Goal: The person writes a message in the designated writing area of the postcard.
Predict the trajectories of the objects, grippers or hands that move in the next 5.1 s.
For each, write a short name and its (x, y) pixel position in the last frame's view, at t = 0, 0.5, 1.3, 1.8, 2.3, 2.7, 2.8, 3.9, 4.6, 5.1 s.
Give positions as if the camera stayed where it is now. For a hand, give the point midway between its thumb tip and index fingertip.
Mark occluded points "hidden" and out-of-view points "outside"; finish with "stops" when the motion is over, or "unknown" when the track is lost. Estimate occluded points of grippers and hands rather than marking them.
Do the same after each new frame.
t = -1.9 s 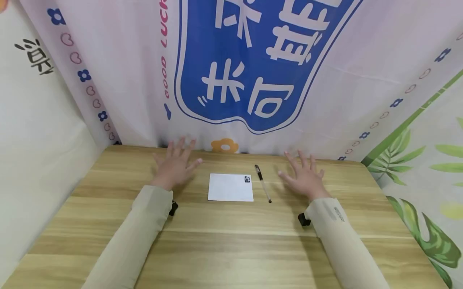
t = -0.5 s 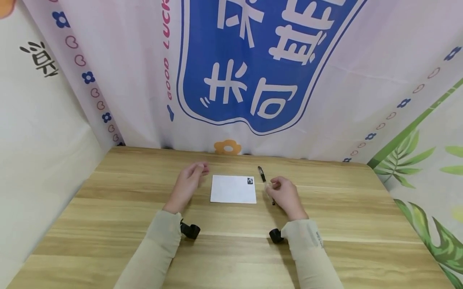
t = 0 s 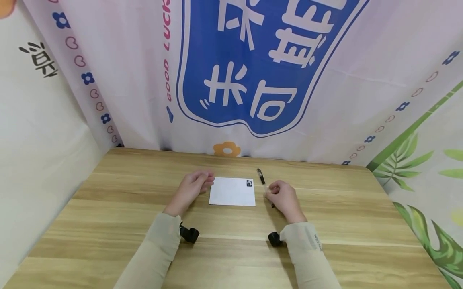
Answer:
clear pen with black grip: (265, 188) (267, 188) (260, 187) (251, 190) (245, 195) (245, 196) (245, 196) (252, 185) stops
pen cap with black clip: (260, 173) (259, 172) (248, 171) (234, 176) (226, 183) (226, 184) (226, 184) (229, 181) (232, 183) (232, 184)
left hand: (204, 174) (208, 180) (214, 183) (216, 183) (217, 180) (217, 181) (217, 182) (219, 180) (222, 182) (222, 184)
right hand: (262, 191) (262, 192) (258, 191) (249, 194) (244, 198) (244, 198) (244, 198) (243, 186) (241, 182) (239, 183)

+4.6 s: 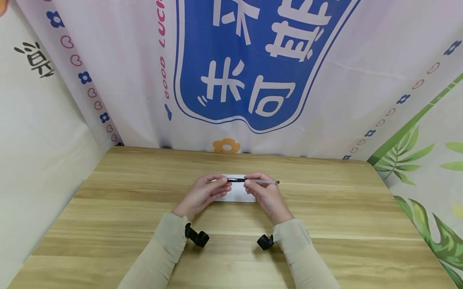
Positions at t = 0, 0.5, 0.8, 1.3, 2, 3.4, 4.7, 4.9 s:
clear pen with black grip: (253, 181) (254, 182) (254, 182) (254, 182) (253, 183) (264, 181) (272, 179) (271, 180)
pen cap with black clip: (231, 180) (231, 181) (231, 182) (231, 182) (230, 182) (222, 179) (193, 167) (192, 169)
left hand: (221, 179) (221, 181) (223, 181) (224, 181) (222, 182) (213, 183) (185, 170) (183, 171)
right hand: (240, 179) (239, 180) (238, 180) (237, 181) (237, 181) (245, 179) (257, 177) (256, 177)

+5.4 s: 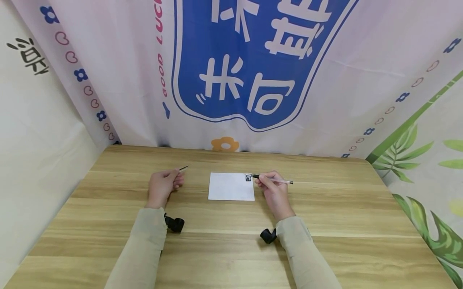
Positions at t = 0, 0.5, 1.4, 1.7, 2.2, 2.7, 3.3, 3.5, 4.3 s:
left hand: (173, 171) (171, 173) (172, 176) (172, 177) (172, 177) (181, 175) (200, 175) (206, 177) (207, 184)

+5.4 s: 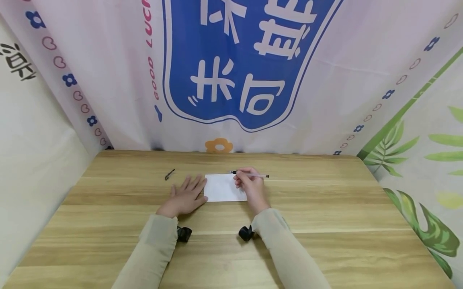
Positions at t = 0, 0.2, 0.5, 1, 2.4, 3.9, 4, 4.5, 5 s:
clear pen with black grip: (250, 174) (246, 172) (237, 169) (231, 170) (224, 173) stops
right hand: (230, 171) (227, 169) (219, 167) (214, 168) (210, 174) stops

